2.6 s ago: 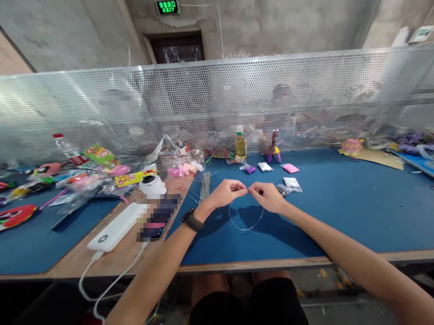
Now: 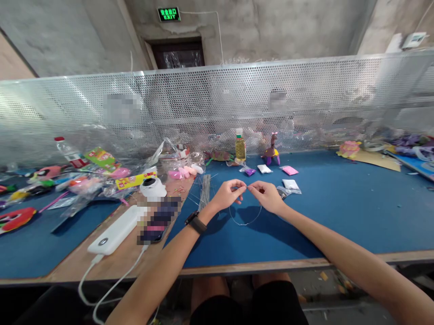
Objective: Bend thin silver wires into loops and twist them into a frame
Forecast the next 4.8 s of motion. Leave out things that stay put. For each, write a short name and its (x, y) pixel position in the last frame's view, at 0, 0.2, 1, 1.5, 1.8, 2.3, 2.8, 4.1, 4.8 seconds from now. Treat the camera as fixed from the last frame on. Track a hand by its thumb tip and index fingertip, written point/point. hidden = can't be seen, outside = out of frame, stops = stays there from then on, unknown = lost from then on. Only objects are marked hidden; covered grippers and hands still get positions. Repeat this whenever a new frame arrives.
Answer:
thin silver wire loop: (245, 207) (245, 208) (245, 207) (246, 207) (242, 196) (243, 189) (238, 194) (239, 184) (241, 188)
left hand: (250, 188)/(246, 189) (250, 189)/(247, 190) (247, 188)/(246, 188) (246, 191)/(245, 193) (246, 192)/(244, 195) (241, 195)/(245, 193) (231, 178)/(234, 177) (244, 198)/(251, 199) (247, 200)/(248, 201)
right hand: (248, 187)/(248, 192) (248, 188)/(248, 193) (248, 187)/(249, 191) (250, 189)/(248, 188) (249, 192)/(244, 190) (251, 193)/(251, 198) (250, 194)/(252, 199) (251, 193)/(253, 200) (252, 197)/(255, 203)

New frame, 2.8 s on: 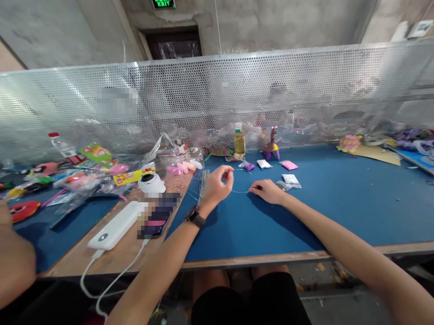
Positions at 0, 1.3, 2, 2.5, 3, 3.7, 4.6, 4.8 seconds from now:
thin silver wire loop: (237, 190) (239, 180) (240, 183) (247, 182) (245, 190) (246, 185) (245, 189) (246, 189)
left hand: (230, 173)/(233, 173) (244, 193)/(250, 194) (246, 196)/(248, 196) (246, 183)/(249, 184) (245, 176)/(246, 182) (247, 179)/(248, 184) (245, 178)/(247, 181) (246, 179)/(247, 179)
right hand: (250, 190)/(251, 194) (250, 188)/(253, 195) (251, 192)/(254, 198) (251, 181)/(252, 185) (252, 179)/(248, 181) stops

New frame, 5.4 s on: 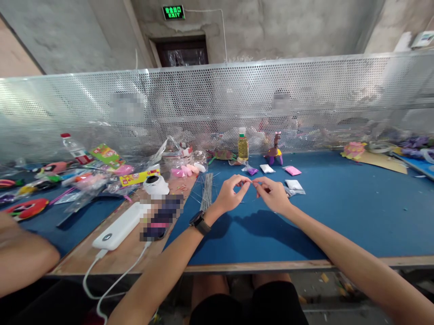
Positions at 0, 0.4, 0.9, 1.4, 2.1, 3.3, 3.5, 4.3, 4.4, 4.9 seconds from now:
thin silver wire loop: (249, 191) (249, 185) (243, 180) (242, 182) (241, 184) (247, 197) (247, 198) (250, 205) (250, 205) (261, 209)
left hand: (249, 183)/(251, 184) (251, 186)/(252, 188) (248, 194)/(250, 194) (246, 198)/(250, 200) (243, 201)/(250, 203) (249, 183)/(251, 186) (248, 182)/(248, 190) (249, 187)/(247, 194) (249, 187)/(248, 193) (250, 192)/(248, 198)
right hand: (255, 184)/(252, 185) (254, 184)/(252, 184) (252, 191)/(251, 192) (252, 196)/(251, 198) (254, 198)/(251, 200) (254, 183)/(252, 186) (254, 183)/(251, 185) (252, 186)/(250, 189) stops

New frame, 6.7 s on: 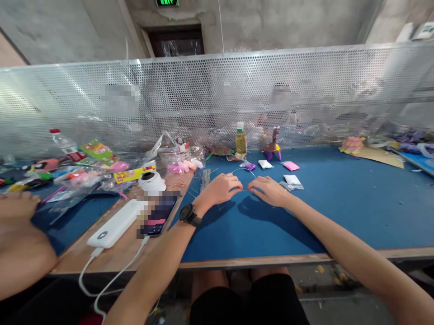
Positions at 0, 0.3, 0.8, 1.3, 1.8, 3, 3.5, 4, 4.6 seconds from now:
left hand: (243, 190)/(243, 192) (241, 193)/(242, 196) (240, 196)/(246, 196) (239, 197)/(246, 196) (237, 197)/(245, 196) (245, 187)/(245, 185) (247, 182)/(249, 183) (245, 192)/(246, 194) (243, 194)/(248, 195)
right hand: (251, 190)/(247, 191) (251, 194)/(246, 196) (252, 193)/(248, 196) (253, 193)/(247, 197) (253, 192)/(246, 196) (251, 182)/(251, 185) (253, 180)/(251, 180) (248, 192)/(248, 192) (251, 194)/(248, 195)

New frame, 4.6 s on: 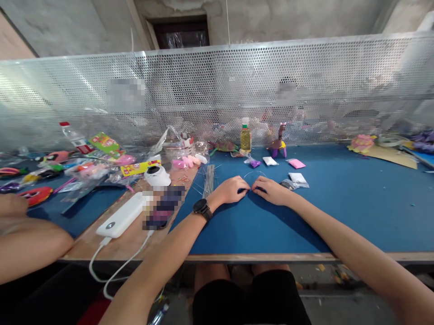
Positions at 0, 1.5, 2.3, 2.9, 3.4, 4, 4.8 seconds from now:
thin silver wire loop: (254, 181) (256, 179) (254, 183) (252, 188) (249, 194) (251, 199) (250, 199)
left hand: (247, 191)/(252, 192) (247, 189)/(254, 190) (252, 188)/(252, 188) (249, 175)/(250, 176) (251, 176)/(251, 178) (252, 181)/(252, 183) (250, 182)/(248, 187)
right hand: (254, 191)/(251, 192) (258, 190)/(253, 190) (256, 186)/(255, 185) (258, 178)/(253, 175) (257, 177)/(253, 178) (255, 179)/(254, 183) (255, 181)/(253, 182)

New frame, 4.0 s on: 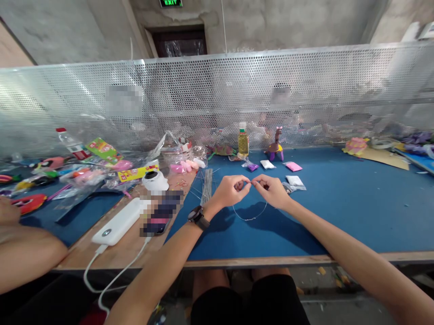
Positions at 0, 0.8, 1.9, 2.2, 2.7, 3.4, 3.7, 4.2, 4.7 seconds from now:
thin silver wire loop: (250, 202) (248, 203) (247, 203) (248, 202) (244, 198) (253, 209) (250, 210) (246, 211) (250, 209)
left hand: (250, 185)/(250, 187) (248, 186)/(246, 190) (249, 184)/(245, 191) (251, 182)/(249, 189) (247, 181)/(246, 186) (247, 193)/(249, 195) stops
right hand: (253, 183)/(252, 186) (253, 185)/(251, 186) (253, 184)/(252, 185) (255, 183)/(253, 180) (252, 179)/(252, 182) (254, 192)/(250, 195) (255, 195)/(250, 197) (255, 198)/(251, 202) (257, 195)/(252, 197)

